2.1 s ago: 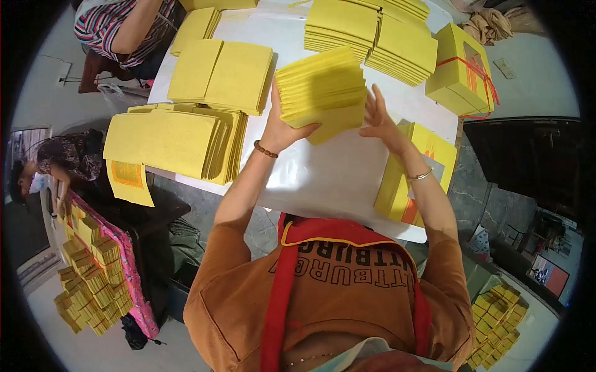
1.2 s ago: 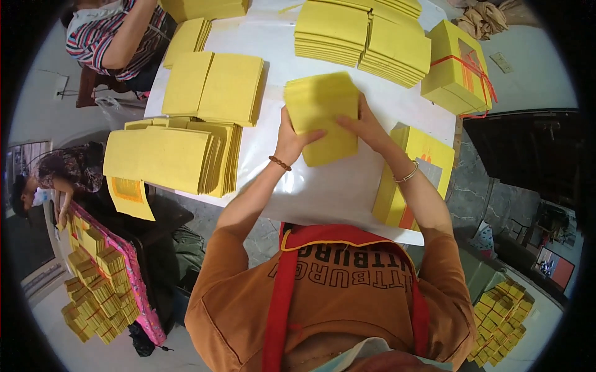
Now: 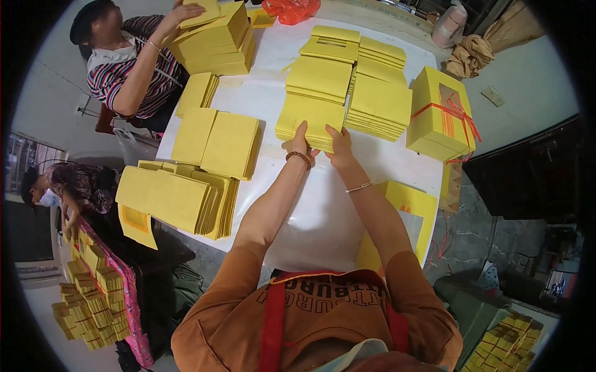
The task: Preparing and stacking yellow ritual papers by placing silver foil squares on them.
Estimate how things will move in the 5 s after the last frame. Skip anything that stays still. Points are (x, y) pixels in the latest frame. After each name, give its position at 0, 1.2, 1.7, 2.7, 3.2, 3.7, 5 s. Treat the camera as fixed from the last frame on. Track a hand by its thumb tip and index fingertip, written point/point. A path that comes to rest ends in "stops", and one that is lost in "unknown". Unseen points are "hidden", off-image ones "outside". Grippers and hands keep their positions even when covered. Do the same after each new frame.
stack of folded yellow papers: (310, 122) (321, 94) (325, 81) stops
stack of folded yellow papers: (379, 108) (382, 93) (384, 81) (385, 73) (385, 72) (386, 65) (382, 63)
left hand: (304, 122)/(299, 128) (317, 95)/(306, 109) (320, 85)/(313, 92) (318, 80)/(312, 88) (319, 77)/(310, 92) (319, 79)/(312, 89) (322, 76)/(311, 94)
right hand: (326, 125)/(337, 124) (388, 95)/(375, 98) (391, 83)/(381, 91) (376, 76)/(374, 96) (384, 75)/(384, 91) (386, 71)/(381, 77) (393, 66)/(413, 84)

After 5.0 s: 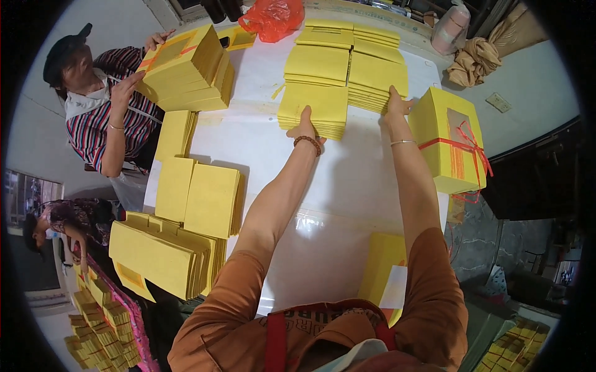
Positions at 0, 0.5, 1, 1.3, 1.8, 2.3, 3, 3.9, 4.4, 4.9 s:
stack of folded yellow papers: (313, 109) (315, 103) (308, 110) (310, 108) (312, 106) (309, 131) stops
left hand: (308, 105)/(298, 124) (310, 100)/(302, 116) (303, 109)/(287, 124) (305, 108)/(288, 124) (307, 102)/(297, 115) (341, 211)/(349, 208) (358, 266)/(362, 248) (373, 316)/(373, 310) (370, 305)/(368, 301) (371, 298)/(370, 297)
right hand: (390, 84)/(413, 101) (372, 102)/(388, 102) (329, 113)/(339, 100) (332, 112)/(339, 101) (360, 143)/(364, 129) (461, 249)/(454, 231) (427, 271)/(415, 256) (421, 292)/(404, 287) (429, 291)/(406, 281) (408, 308)/(407, 286)

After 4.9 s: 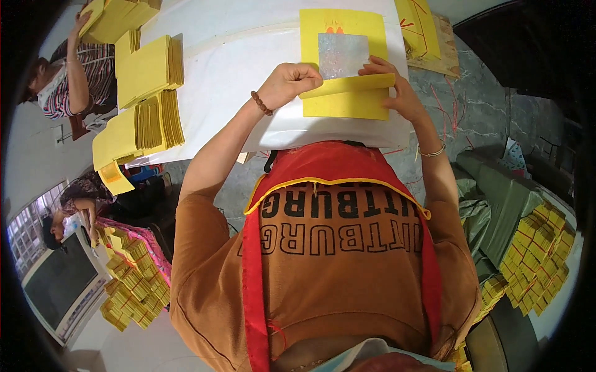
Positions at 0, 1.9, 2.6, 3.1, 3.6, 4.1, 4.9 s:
left hand: (318, 83)/(320, 87) (321, 116)/(324, 104) (310, 81)/(320, 65) (311, 91)/(309, 86) (309, 69)/(305, 71) (351, 104)/(359, 73) (348, 93)/(357, 70)
right hand: (376, 93)/(365, 69) (372, 84)/(363, 77) (373, 86)/(367, 75) (376, 102)/(372, 92) (371, 73)/(382, 55) (371, 73)/(379, 62) (377, 99)/(376, 76)

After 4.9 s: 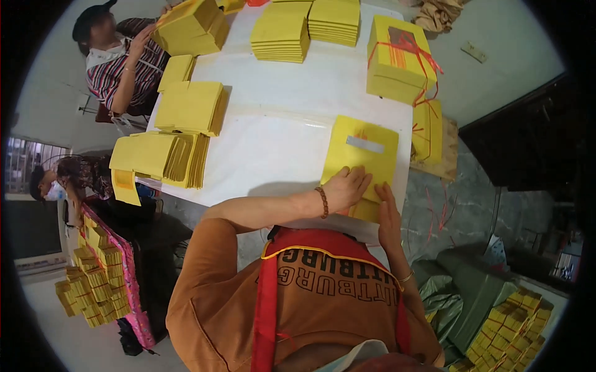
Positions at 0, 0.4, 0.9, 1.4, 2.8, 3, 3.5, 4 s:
yellow ritual paper with silver foil: (361, 158) (314, 117) (299, 139) stops
left hand: (355, 193)/(368, 175) (297, 133)/(310, 113) (306, 156)/(305, 138) (335, 208)/(341, 195) (336, 189)/(337, 189) (332, 190)/(344, 177) (331, 186)/(330, 180) (334, 164)/(322, 170)
right hand: (377, 204)/(381, 183) (399, 196)/(399, 177) (372, 201)/(374, 188) (367, 199)/(369, 188) (377, 200)/(376, 187) (378, 198)/(379, 188) (377, 208)/(376, 199) (380, 183)/(398, 163)

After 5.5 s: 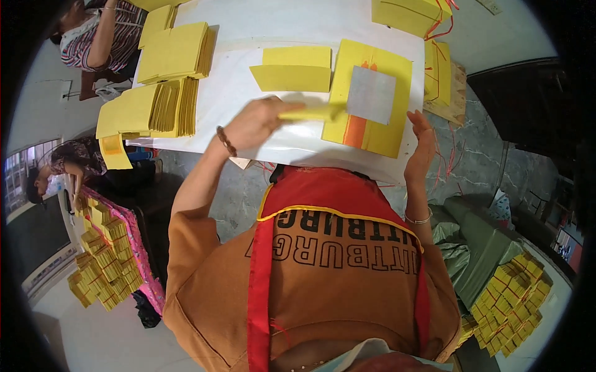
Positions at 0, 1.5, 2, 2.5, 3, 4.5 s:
yellow ritual paper with silver foil: (312, 113) (300, 71) stops
left hand: (277, 121)/(303, 104) (344, 134)/(345, 128) (341, 121)/(341, 122) (341, 120)/(342, 122) (342, 121)/(341, 124) (338, 145)/(357, 130)
right hand: (432, 131)/(417, 110) (400, 124)/(387, 123) (411, 118)/(388, 118) (417, 125)/(389, 118) (420, 134)/(390, 119) (390, 125)/(390, 115)

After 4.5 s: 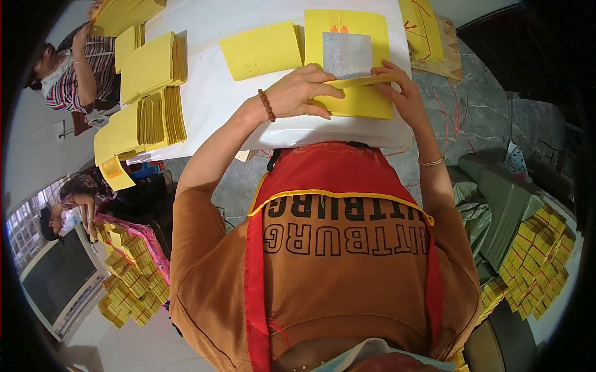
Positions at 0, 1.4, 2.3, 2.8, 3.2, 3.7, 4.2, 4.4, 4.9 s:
left hand: (325, 118)/(342, 98) (319, 101)/(322, 99) (320, 102)/(322, 100) (322, 101)/(324, 100) (326, 103)/(326, 98) (325, 105)/(323, 103) (319, 102)/(320, 101) (320, 101)/(322, 98) (315, 96)/(317, 95)
right hand: (378, 87)/(376, 76) (391, 91)/(395, 65) (404, 85)/(398, 77) (391, 98)/(396, 78) (385, 97)/(391, 75) (391, 94)/(393, 79) (398, 94)/(392, 83) (396, 94)/(392, 83) (387, 100)/(401, 73)

